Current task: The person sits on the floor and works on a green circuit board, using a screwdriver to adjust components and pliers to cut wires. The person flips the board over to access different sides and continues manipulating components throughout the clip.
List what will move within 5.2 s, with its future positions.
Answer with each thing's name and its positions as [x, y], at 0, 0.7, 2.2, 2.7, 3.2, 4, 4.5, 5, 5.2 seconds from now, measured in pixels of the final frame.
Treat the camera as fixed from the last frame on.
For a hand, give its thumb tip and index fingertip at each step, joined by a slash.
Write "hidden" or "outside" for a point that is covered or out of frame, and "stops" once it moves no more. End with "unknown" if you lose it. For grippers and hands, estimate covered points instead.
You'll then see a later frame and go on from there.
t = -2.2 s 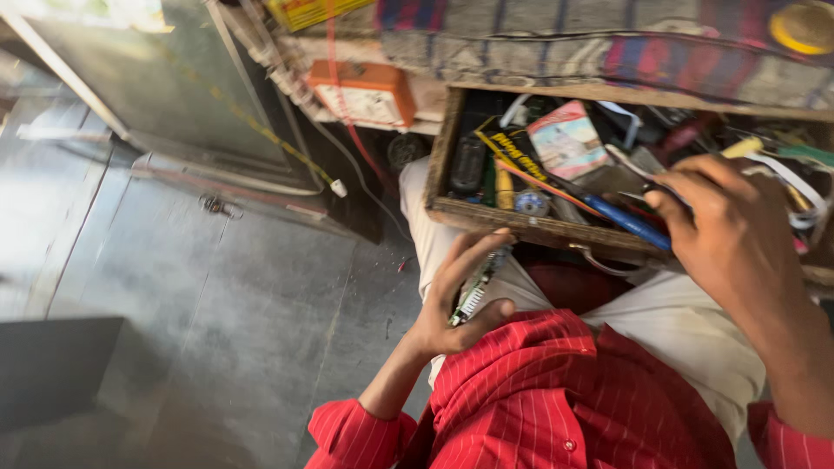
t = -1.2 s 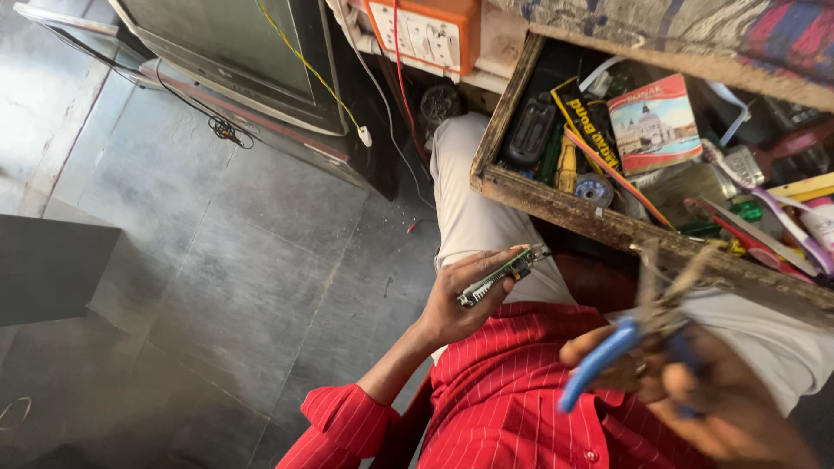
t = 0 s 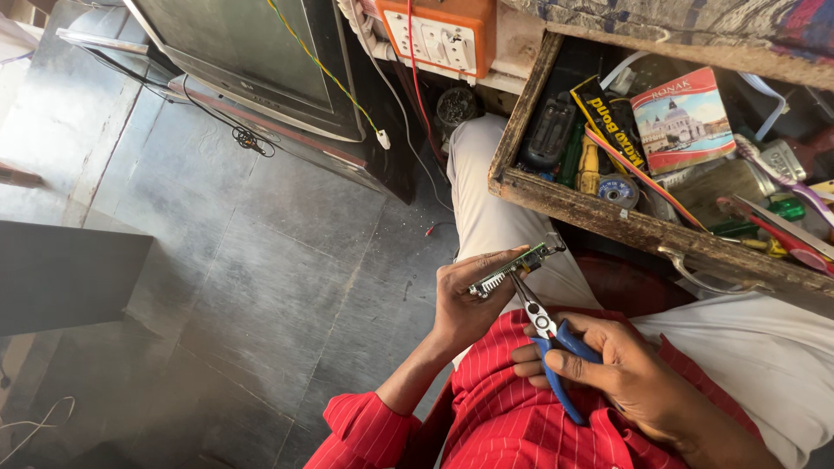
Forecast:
green circuit board: [511, 270] [512, 268] [508, 266] [513, 268] [517, 268] [528, 270] [530, 290] [585, 306] [605, 318]
blue-handled pliers: [549, 335] [551, 334] [549, 334] [547, 335] [549, 337] outside outside outside outside
left hand: [518, 275]/[524, 248] [516, 271]/[522, 246] [520, 270]/[517, 245] [520, 273]/[519, 249] [516, 274]/[519, 249] [534, 287]/[554, 232] [541, 321]/[569, 244] [632, 399]/[603, 252] [659, 415]/[626, 259]
right hand: [548, 354]/[527, 335] [548, 349]/[530, 335] [553, 354]/[529, 326] [548, 354]/[526, 326] [553, 355]/[529, 336] [798, 215]/[821, 186] [795, 198]/[799, 205] [622, 332]/[625, 314] [611, 330]/[621, 312]

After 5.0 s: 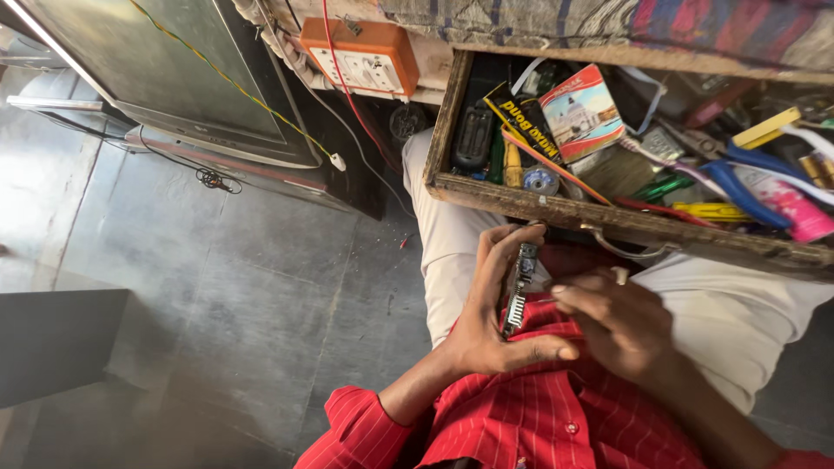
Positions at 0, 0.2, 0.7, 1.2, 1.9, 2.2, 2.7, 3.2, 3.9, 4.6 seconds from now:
green circuit board: [520, 287] [535, 295] [538, 295] [541, 296] [547, 300] [550, 299] [555, 298] [564, 297] [562, 295] [541, 301]
left hand: [567, 362]/[530, 236] [589, 372]/[547, 239] [597, 370]/[547, 241] [599, 370]/[549, 244] [593, 371]/[556, 252] [594, 370]/[556, 254] [605, 365]/[556, 250] [610, 368]/[552, 246] [609, 368]/[551, 247] [608, 374]/[545, 253]
right hand: [563, 306]/[559, 289] [552, 306]/[555, 287] [550, 311]/[553, 293] [551, 330]/[553, 296] [557, 334]/[560, 306] [555, 330]/[559, 301] [557, 344]/[563, 300] [559, 336]/[570, 300] [558, 339]/[571, 305] [561, 337]/[576, 308]

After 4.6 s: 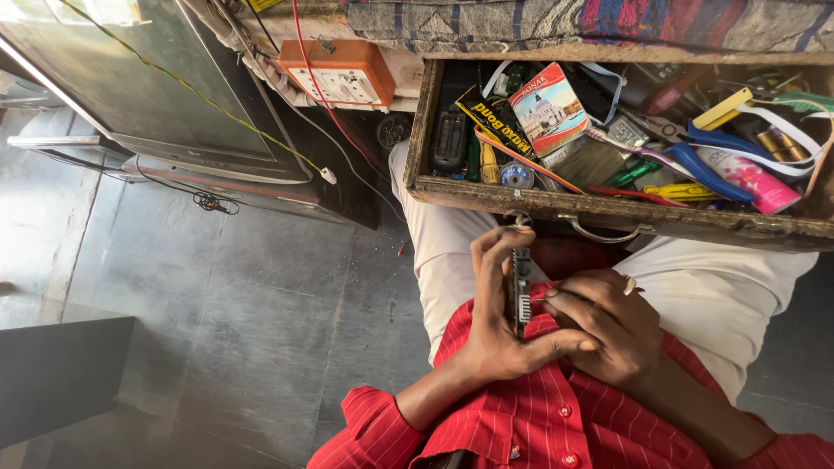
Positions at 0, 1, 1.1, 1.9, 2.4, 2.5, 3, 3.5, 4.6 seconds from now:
green circuit board: [521, 287] [529, 282] [530, 283] [537, 282] [543, 282] stops
left hand: [588, 350]/[521, 241] [594, 345]/[525, 237] [595, 344]/[526, 237] [596, 346]/[527, 238] [598, 365]/[530, 239] [598, 366]/[529, 239] [603, 364]/[526, 234] [601, 372]/[533, 240] [602, 363]/[535, 240]
right hand: [545, 320]/[555, 290] [539, 323]/[544, 285] [541, 321]/[545, 285] [545, 330]/[544, 287] [552, 329]/[551, 286] [555, 336]/[553, 294] [559, 339]/[557, 293] [554, 333]/[551, 284] [550, 332]/[559, 286]

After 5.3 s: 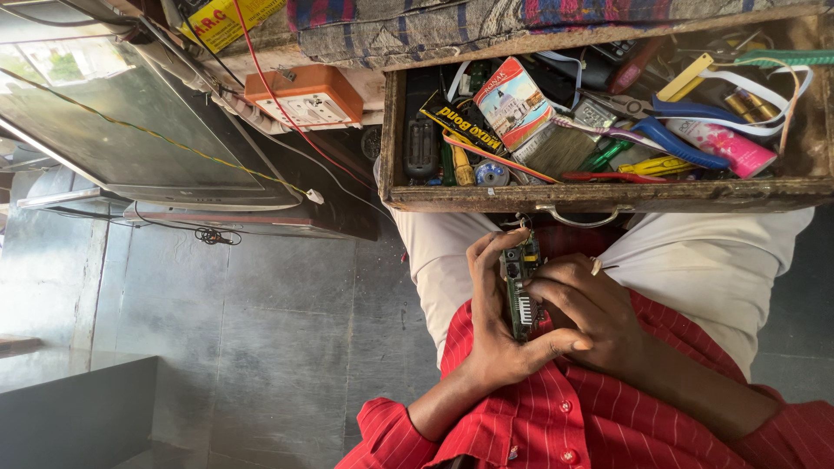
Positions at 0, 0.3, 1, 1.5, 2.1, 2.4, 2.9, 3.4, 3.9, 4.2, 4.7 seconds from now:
right hand: [535, 324]/[533, 283] [536, 330]/[532, 283] [534, 323]/[536, 283] [534, 319]/[534, 283] [532, 325]/[531, 281] [533, 323]/[531, 283] [533, 327]/[532, 283] [538, 302]/[540, 282] [533, 319]/[533, 284] [532, 317]/[531, 282] [533, 327]/[531, 281]

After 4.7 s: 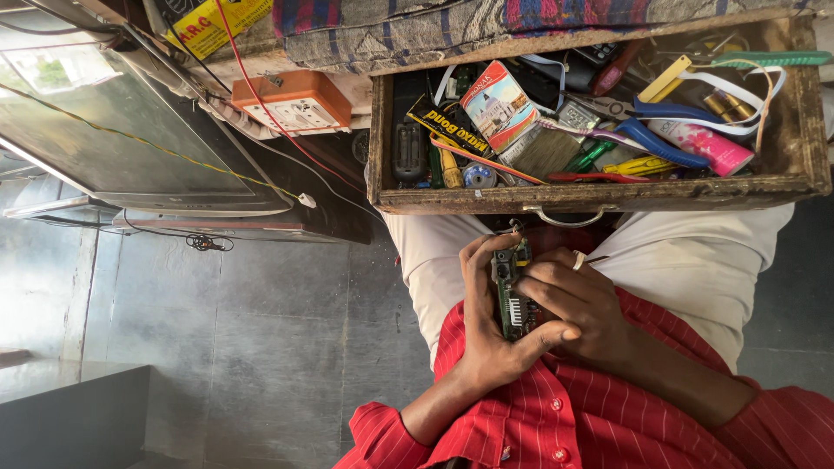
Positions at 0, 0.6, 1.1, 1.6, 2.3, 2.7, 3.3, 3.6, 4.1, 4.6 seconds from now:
green circuit board: [513, 287] [512, 289] [510, 287] [513, 286] [512, 283] [493, 278] [478, 300] [467, 269] stops
thin metal screwdriver: [594, 261] hidden hidden hidden hidden hidden [527, 290] hidden hidden hidden
left hand: [579, 341]/[508, 245] [580, 337]/[508, 245] [568, 347]/[500, 239] [563, 345]/[503, 238] [561, 341]/[495, 237] [535, 343]/[454, 234] [441, 309]/[469, 288] [447, 288]/[466, 285] [462, 274]/[474, 270] [466, 273]/[476, 269]
right hand: [523, 326]/[520, 281] [525, 322]/[519, 281] [521, 311]/[523, 277] [525, 309]/[523, 277] [544, 289]/[538, 269] [532, 332]/[519, 288] [532, 290]/[477, 294] [518, 267]/[469, 256] [500, 260]/[476, 248] [500, 258]/[471, 245]

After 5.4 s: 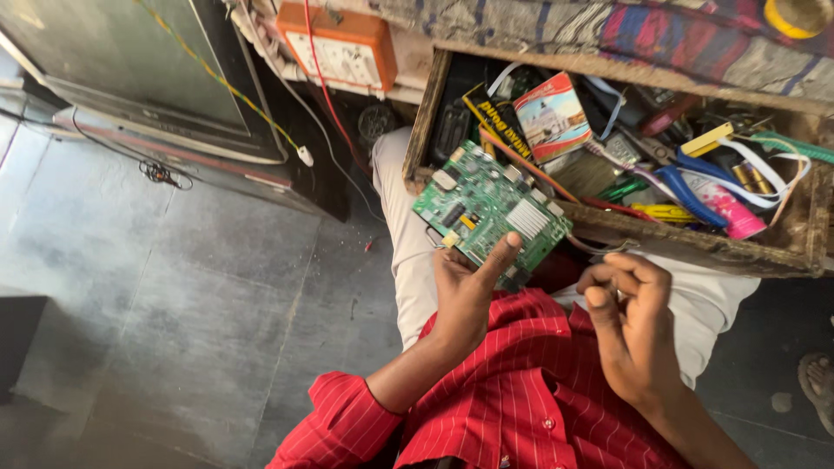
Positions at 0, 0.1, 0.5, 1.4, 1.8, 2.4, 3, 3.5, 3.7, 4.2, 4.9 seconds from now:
green circuit board: [490, 215] [498, 211] [500, 209] [506, 220] [510, 219] [516, 206] stops
thin metal screwdriver: hidden hidden [558, 259] [561, 257] [568, 261] [576, 241] [569, 243] [568, 245] stops
left hand: [513, 240]/[510, 227] [520, 239]/[513, 221] [520, 236]/[512, 221] [537, 245]/[530, 234] [533, 239]/[520, 220] [526, 226]/[519, 198] [530, 227]/[524, 209] [534, 231]/[519, 213] [537, 233]/[523, 214] [542, 238]/[530, 222] [543, 237]/[535, 231]
right hand: [592, 292]/[613, 254] [584, 278]/[590, 258] [561, 274]/[565, 258] [570, 268]/[573, 251] [571, 268]/[578, 254] [589, 262]/[594, 239] [581, 266]/[591, 247] [579, 270]/[588, 247] [579, 271]/[588, 248] [583, 268]/[592, 247] [587, 276]/[588, 249]

